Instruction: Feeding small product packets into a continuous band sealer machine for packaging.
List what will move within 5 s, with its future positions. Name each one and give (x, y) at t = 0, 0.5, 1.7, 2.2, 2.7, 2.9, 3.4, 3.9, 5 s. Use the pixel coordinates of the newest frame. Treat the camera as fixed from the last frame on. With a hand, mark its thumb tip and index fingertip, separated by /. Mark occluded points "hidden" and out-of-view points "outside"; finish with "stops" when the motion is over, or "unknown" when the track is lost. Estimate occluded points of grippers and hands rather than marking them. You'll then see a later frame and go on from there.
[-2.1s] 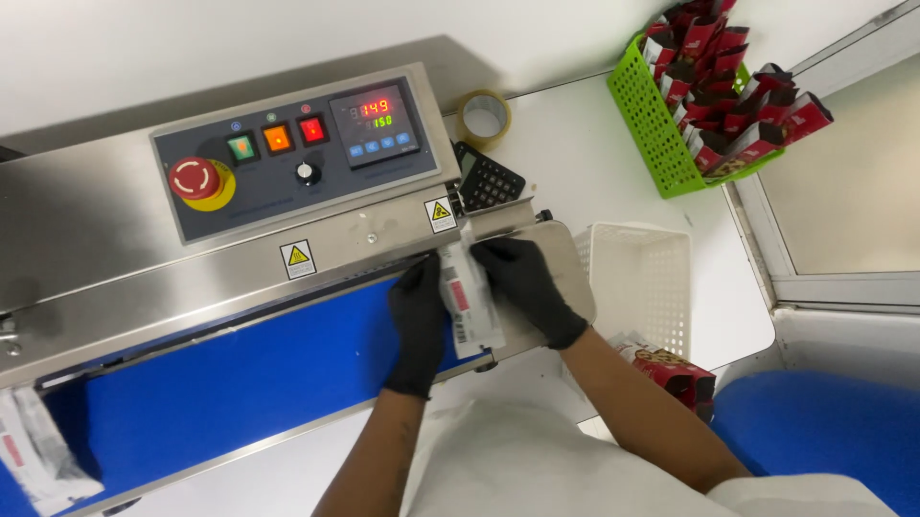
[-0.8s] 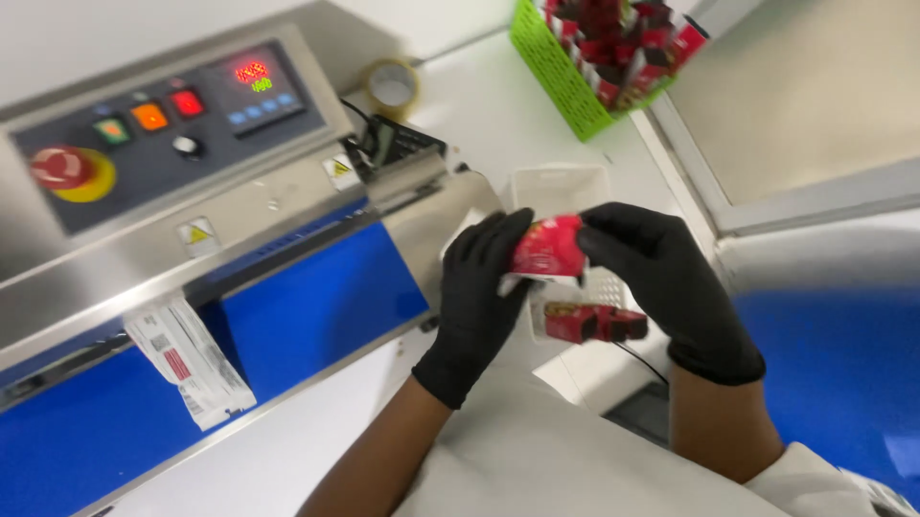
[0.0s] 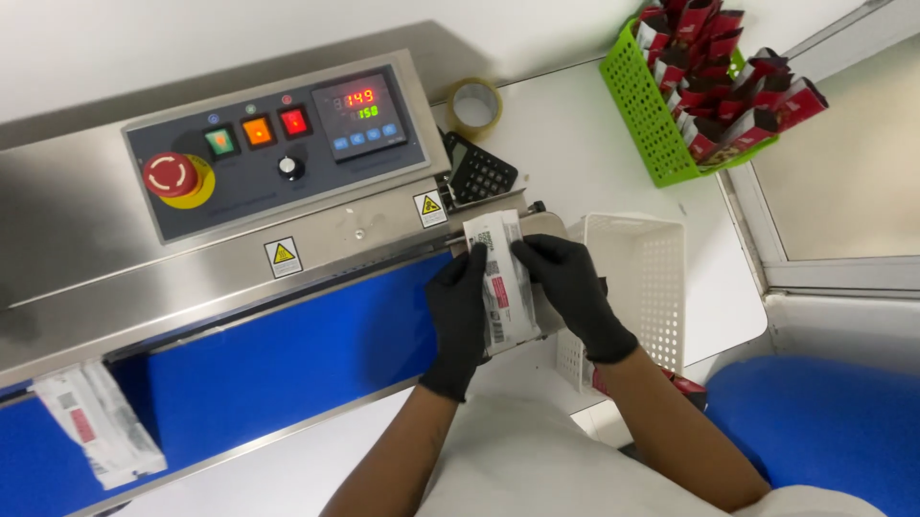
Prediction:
white and red snack packet: (500, 280) (417, 308) (147, 476) (147, 476) (147, 476) (147, 476) hidden hidden hidden
white and red snack packet: hidden hidden (411, 344) (493, 292) (455, 297) (480, 293) (434, 305) (363, 341) (363, 341)
white and red snack packet: hidden hidden hidden hidden hidden hidden hidden (603, 318) (489, 283)
left hand: (488, 244)/(485, 255) (338, 279)/(332, 283) (452, 346)/(417, 345) (491, 261)/(486, 281) (430, 260)/(434, 269) (458, 255)/(457, 265) (379, 281)/(380, 273) (337, 331)/(343, 313) (472, 262)/(465, 266)
right hand: (501, 240)/(506, 239) (445, 248)/(453, 240) (450, 296)/(445, 277) (502, 254)/(503, 250) (460, 253)/(465, 248) (486, 251)/(493, 248) (456, 253)/(461, 248) (599, 302)/(596, 295) (504, 249)/(504, 248)

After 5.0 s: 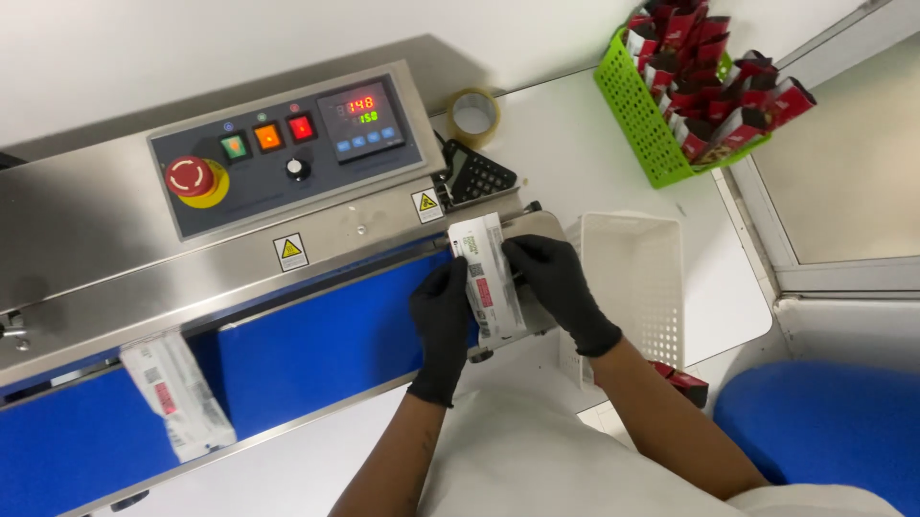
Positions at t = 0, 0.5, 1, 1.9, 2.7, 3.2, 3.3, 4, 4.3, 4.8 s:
white and red snack packet: (486, 277) (431, 298) (354, 321) (354, 321) (354, 321) hidden hidden hidden hidden hidden
white and red snack packet: hidden hidden (641, 379) (511, 282) (465, 272) (405, 308) stops
white and red snack packet: hidden hidden hidden hidden hidden hidden (641, 371) (647, 376) (514, 275) (480, 246)
left hand: (471, 258)/(464, 263) (393, 276)/(386, 277) (340, 363)/(329, 348) (548, 277)/(534, 283) (438, 242)/(436, 248) (331, 333)/(334, 319) (366, 333)/(366, 320) (577, 340)/(563, 321) (498, 256)/(480, 257) (468, 235)/(466, 245)
right hand: (500, 245)/(501, 245) (452, 251)/(456, 244) (634, 383)/(634, 342) (516, 330)/(517, 273) (468, 244)/(472, 242) (595, 334)/(587, 301) (639, 407)/(621, 355) (597, 360)/(605, 288) (474, 339)/(478, 306) (484, 240)/(490, 236)

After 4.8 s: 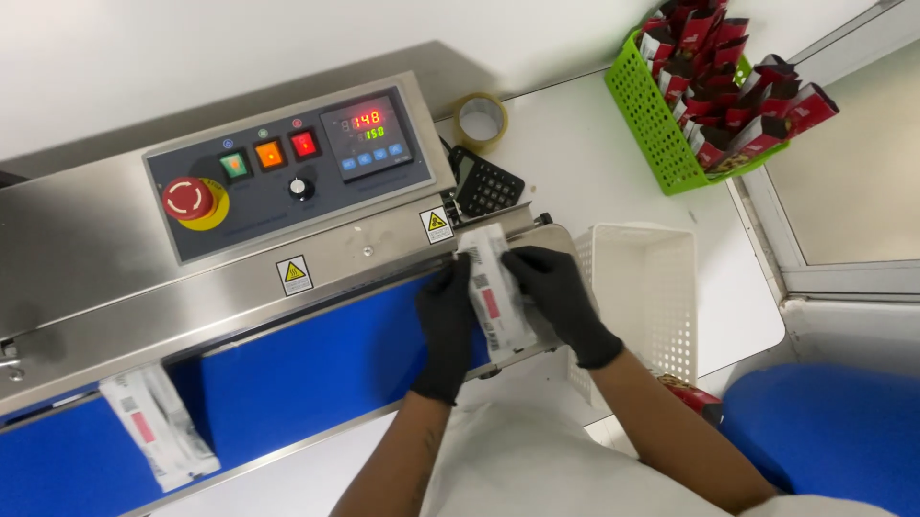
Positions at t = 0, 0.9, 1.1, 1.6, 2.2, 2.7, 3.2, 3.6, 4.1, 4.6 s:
white and red snack packet: (496, 292) (423, 409) (423, 409) (423, 409) (423, 409) (423, 409) hidden hidden hidden hidden
white and red snack packet: hidden (645, 396) (653, 404) (534, 323) (507, 301) (440, 315) (373, 338) stops
white and red snack packet: hidden hidden hidden hidden (693, 408) (693, 408) (670, 397) (672, 438) (533, 325) (508, 304)
left hand: (476, 254)/(474, 263) (388, 373)/(385, 357) (514, 382)/(509, 349) (564, 350)/(538, 332) (495, 272)/(488, 274) (382, 285)/(388, 284) (379, 378)/(378, 358) (603, 419)/(605, 342) (527, 306)/(507, 278) (502, 266)/(489, 271)
right hand: (493, 259)/(499, 254) (664, 414)/(652, 390) (662, 399)/(661, 396) (540, 386)/(533, 312) (519, 266)/(521, 260) (470, 264)/(473, 259) (677, 407)/(695, 382) (672, 412)/(667, 378) (513, 367)/(508, 332) (519, 272)/(517, 265)

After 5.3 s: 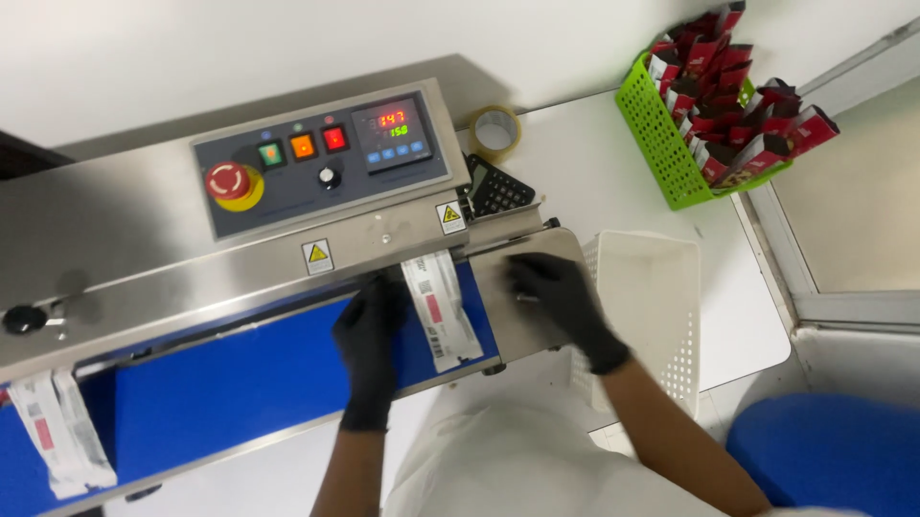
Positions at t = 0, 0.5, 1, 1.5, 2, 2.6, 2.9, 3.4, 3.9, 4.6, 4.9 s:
white and red snack packet: (440, 310) (422, 328) (422, 328) hidden hidden hidden hidden hidden hidden hidden hidden
small white perforated basket: (645, 319) (645, 319) (645, 319) (645, 319) (619, 297) (595, 346) (597, 349) (599, 348) hidden hidden hidden
green basket of red packets: (714, 122) (714, 122) (714, 122) (727, 125) (797, 244) (712, 308) (698, 321) (666, 316) (657, 317) (686, 338) (668, 342)
left hand: (385, 282)/(384, 285) (442, 369)/(449, 354) (500, 344)/(503, 342) (483, 346)/(489, 343) (603, 356)/(578, 327) (614, 390)/(572, 340) (617, 398)/(575, 342) (620, 407)/(573, 344) (595, 368)/(583, 363) (530, 420)/(529, 400) (537, 420)/(534, 396)
right hand: (515, 270)/(517, 259) (672, 346)/(684, 337) (727, 208)/(724, 202) (692, 226)/(709, 207) (752, 332)/(755, 318) (693, 372)/(702, 355) (668, 405)/(681, 389) (644, 426)/(658, 410) (688, 417)/(682, 399) (776, 387)/(757, 377) (764, 301)/(760, 307)

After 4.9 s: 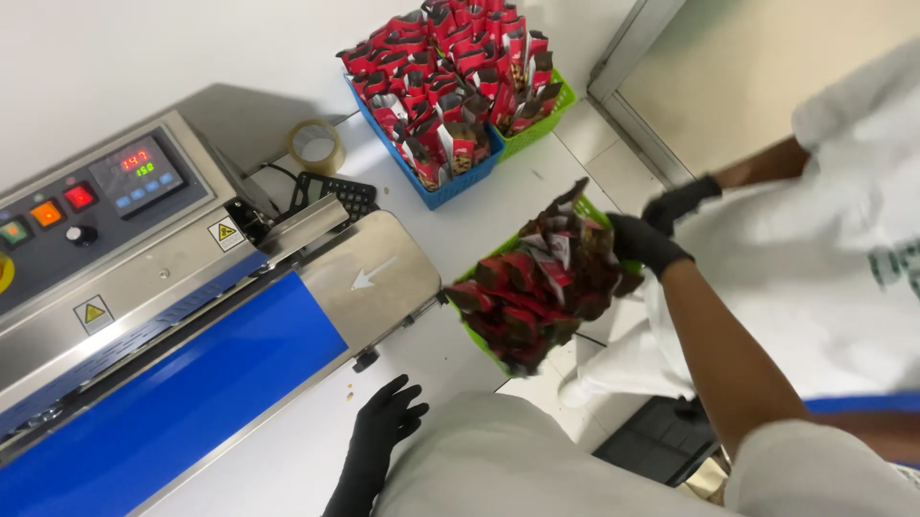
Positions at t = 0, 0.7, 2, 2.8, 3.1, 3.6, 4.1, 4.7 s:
green basket of red packets: (543, 284) (507, 303) hidden hidden hidden hidden hidden hidden
left hand: (406, 398)/(407, 378) (363, 417)/(362, 398) outside outside outside outside outside outside
right hand: (604, 217)/(602, 224) (465, 199)/(455, 173) outside outside outside outside outside outside

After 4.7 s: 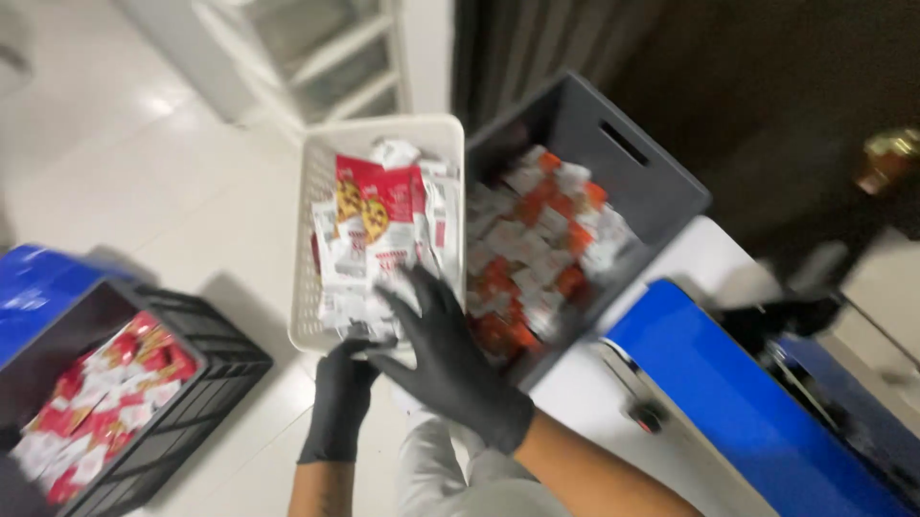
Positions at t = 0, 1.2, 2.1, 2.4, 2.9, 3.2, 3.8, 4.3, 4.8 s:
white basket with slot handles: (379, 234) outside outside outside (83, 420) (372, 295) (520, 248) (516, 245) (736, 322)
left hand: (384, 362)/(378, 342) outside outside outside outside/(76, 471) (283, 370)/(283, 333) (447, 273)/(458, 252) (489, 301)/(470, 279) (825, 331)/(870, 309)
right hand: (372, 356)/(377, 293) outside outside outside outside (303, 516)/(287, 489) outside/(579, 490) outside/(636, 490) outside

